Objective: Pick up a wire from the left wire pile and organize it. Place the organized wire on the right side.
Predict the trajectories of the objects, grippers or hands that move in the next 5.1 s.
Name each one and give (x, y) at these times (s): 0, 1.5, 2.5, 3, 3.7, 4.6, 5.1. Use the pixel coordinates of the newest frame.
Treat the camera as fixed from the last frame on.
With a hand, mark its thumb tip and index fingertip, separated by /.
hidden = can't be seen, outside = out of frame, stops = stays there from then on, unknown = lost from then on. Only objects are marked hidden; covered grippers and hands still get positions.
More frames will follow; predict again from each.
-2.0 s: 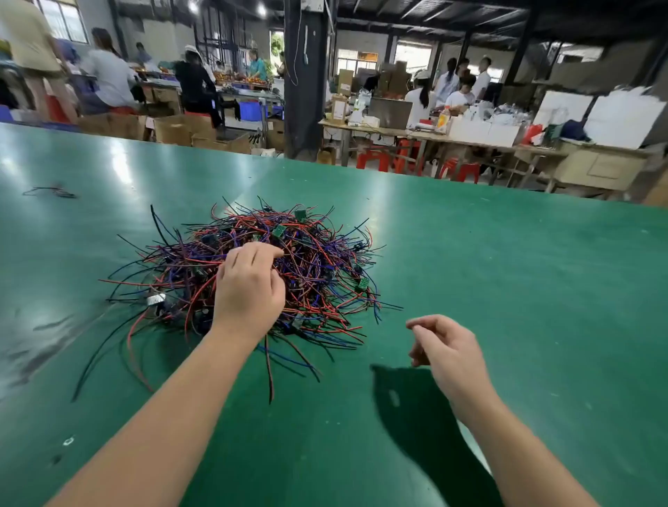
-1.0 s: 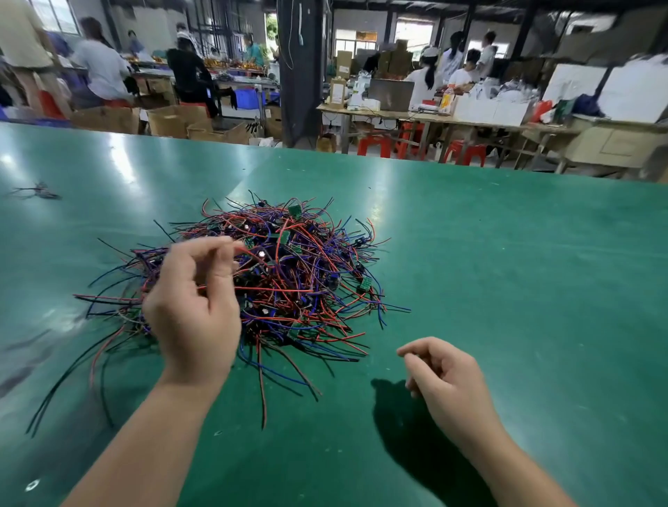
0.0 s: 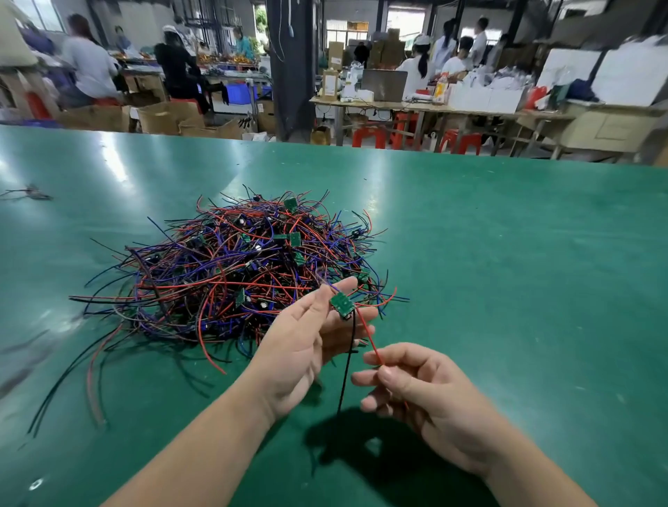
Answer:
small circuit board with four coloured wires: (341, 304) (413, 389) (445, 341) (426, 391) (406, 348) (541, 345) (541, 345)
left hand: (327, 289)/(361, 285) (428, 394)/(415, 393) (411, 361)/(420, 353) (435, 403)/(434, 417) (394, 373)/(414, 348) (329, 309)/(319, 334) (438, 410)/(441, 392)
right hand: (378, 379)/(365, 370) (464, 312)/(473, 312) (442, 323)/(431, 322) (456, 316)/(464, 321) (397, 356)/(401, 353) (508, 332)/(496, 321) (405, 352)/(395, 340)

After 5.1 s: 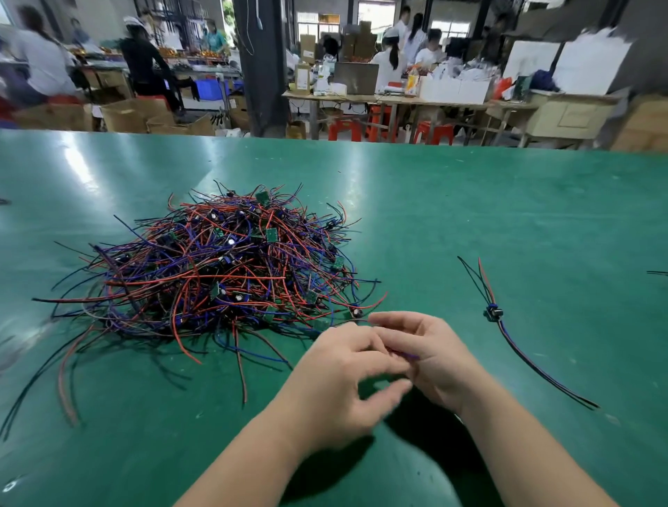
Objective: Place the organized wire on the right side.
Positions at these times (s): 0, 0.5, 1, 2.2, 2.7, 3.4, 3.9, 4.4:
small circuit board with four coloured wires: (381, 345) (337, 290) (287, 257) (384, 345) (395, 396) (379, 330) (388, 327) (389, 363)
left hand: (405, 380)/(408, 364) (325, 286)/(334, 292) (288, 263)/(287, 249) (381, 330)/(384, 346) (411, 387)/(404, 392) (372, 328)/(376, 323) (393, 341)/(371, 333) (402, 358)/(398, 367)
right hand: (375, 330)/(366, 321) (383, 335)/(376, 311) (350, 334)/(332, 328) (381, 326)/(385, 328) (423, 297)/(429, 303) (393, 320)/(397, 301) (403, 325)/(383, 303) (382, 335)/(380, 339)

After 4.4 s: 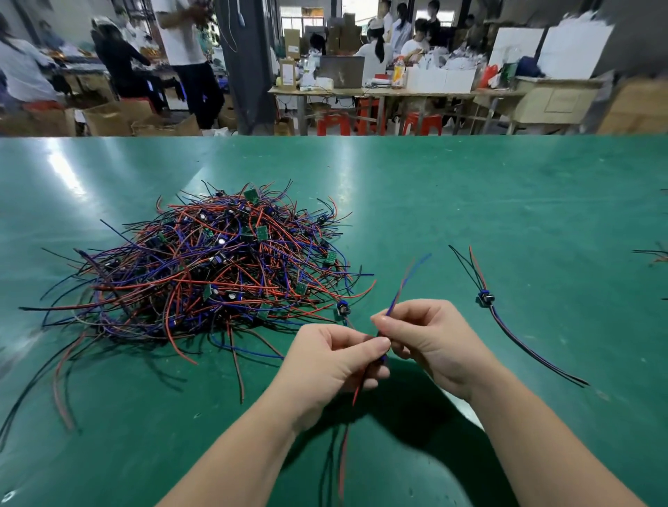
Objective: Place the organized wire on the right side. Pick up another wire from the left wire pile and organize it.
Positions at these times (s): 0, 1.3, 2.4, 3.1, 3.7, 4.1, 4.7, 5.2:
small circuit board with four coloured wires: (380, 350) (514, 279) (491, 296) stops
small circuit board with four coloured wires: (342, 308) (342, 308) (371, 314) (388, 344) (381, 358) (358, 307) (442, 312) (392, 340)
left hand: (395, 347)/(392, 355) (375, 345)/(369, 304) (386, 326)/(367, 315) (395, 353)/(397, 348) (391, 364)/(383, 353) (365, 314)/(363, 312) (324, 290)/(297, 256) (400, 337)/(395, 360)
right hand: (375, 325)/(374, 329) (515, 284)/(510, 274) (381, 323)/(378, 306) (397, 305)/(394, 306) (466, 278)/(453, 279) (380, 318)/(378, 301) (435, 283)/(430, 278) (387, 335)/(394, 325)

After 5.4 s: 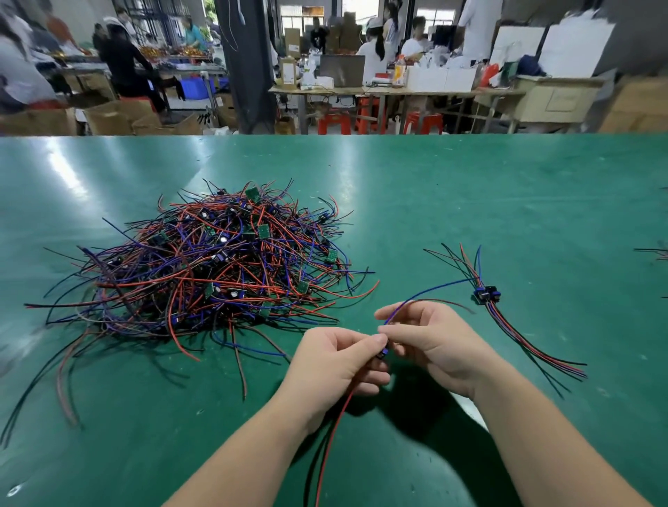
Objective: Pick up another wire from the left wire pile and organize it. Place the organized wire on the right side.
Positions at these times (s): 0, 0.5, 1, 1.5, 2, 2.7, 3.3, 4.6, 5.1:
small circuit board with four coloured wires: (382, 350) (388, 366) (399, 395) (363, 329) (465, 254) (485, 275) (504, 295) stops
small circuit board with four coloured wires: hidden hidden hidden hidden hidden hidden hidden (397, 343) (386, 351)
left hand: (387, 336)/(390, 354) (402, 356)/(393, 367) (413, 391)/(400, 399) (367, 317)/(366, 330) (378, 345)/(392, 323) (275, 301)/(282, 294) (385, 329)/(396, 305) (398, 336)/(400, 355) (397, 354)/(392, 360)
right hand: (376, 332)/(375, 318) (400, 305)/(399, 312) (457, 284)/(457, 280) (373, 324)/(375, 320) (461, 262)/(459, 250) (444, 286)/(437, 272) (355, 334)/(342, 320) (383, 310)/(388, 310) (380, 320)/(387, 318)

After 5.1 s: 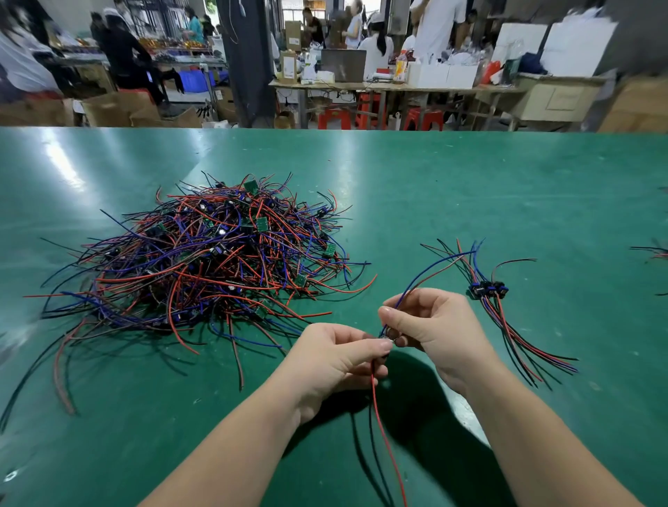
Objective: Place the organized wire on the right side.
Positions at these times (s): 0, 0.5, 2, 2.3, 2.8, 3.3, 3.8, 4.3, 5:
small circuit board with four coloured wires: (382, 343) (394, 361) (378, 347) (369, 340) (373, 345) (384, 346) (400, 370) (399, 361) (369, 325)
left hand: (394, 346)/(388, 352) (398, 371)/(391, 362) (403, 337)/(378, 336) (377, 331)/(365, 331) (382, 335)/(370, 341) (382, 331)/(378, 337) (398, 350)/(393, 362) (399, 364)/(392, 370) (364, 312)/(364, 324)
right hand: (376, 313)/(383, 311) (444, 263)/(449, 275) (389, 331)/(378, 292) (371, 316)/(380, 299) (369, 309)/(382, 301) (383, 307)/(387, 297) (400, 293)/(406, 286) (433, 266)/(438, 270) (353, 335)/(354, 311)

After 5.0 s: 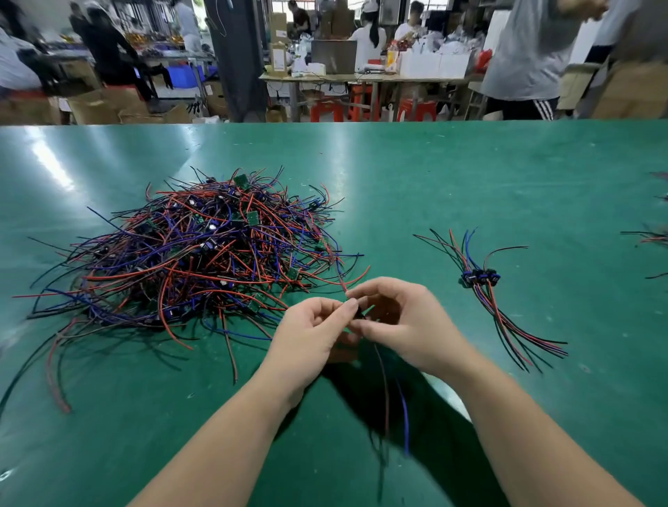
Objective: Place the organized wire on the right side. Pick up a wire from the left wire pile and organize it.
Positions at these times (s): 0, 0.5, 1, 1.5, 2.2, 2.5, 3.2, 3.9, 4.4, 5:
small circuit board with four coloured wires: (358, 315) (526, 263) (491, 272) stops
small circuit board with four coloured wires: hidden hidden hidden hidden (259, 299) (285, 256) (355, 288) (360, 299) (385, 291) (356, 311)
left hand: (355, 302)/(355, 314) (322, 293)/(316, 301) (266, 309)/(282, 264) (256, 299)/(254, 274) (257, 300)/(262, 284) (290, 264)/(275, 247) (339, 302)/(343, 258) (327, 283)/(343, 275) (329, 273)/(344, 298) (363, 311)/(361, 310)
right hand: (344, 326)/(344, 301) (526, 267)/(528, 269) (483, 269)/(481, 254) (420, 278)/(409, 273) (416, 280)/(405, 278) (400, 293)/(388, 286) (348, 303)/(356, 282) (341, 297)/(343, 301) (386, 258)/(359, 260) (360, 298)/(363, 293)

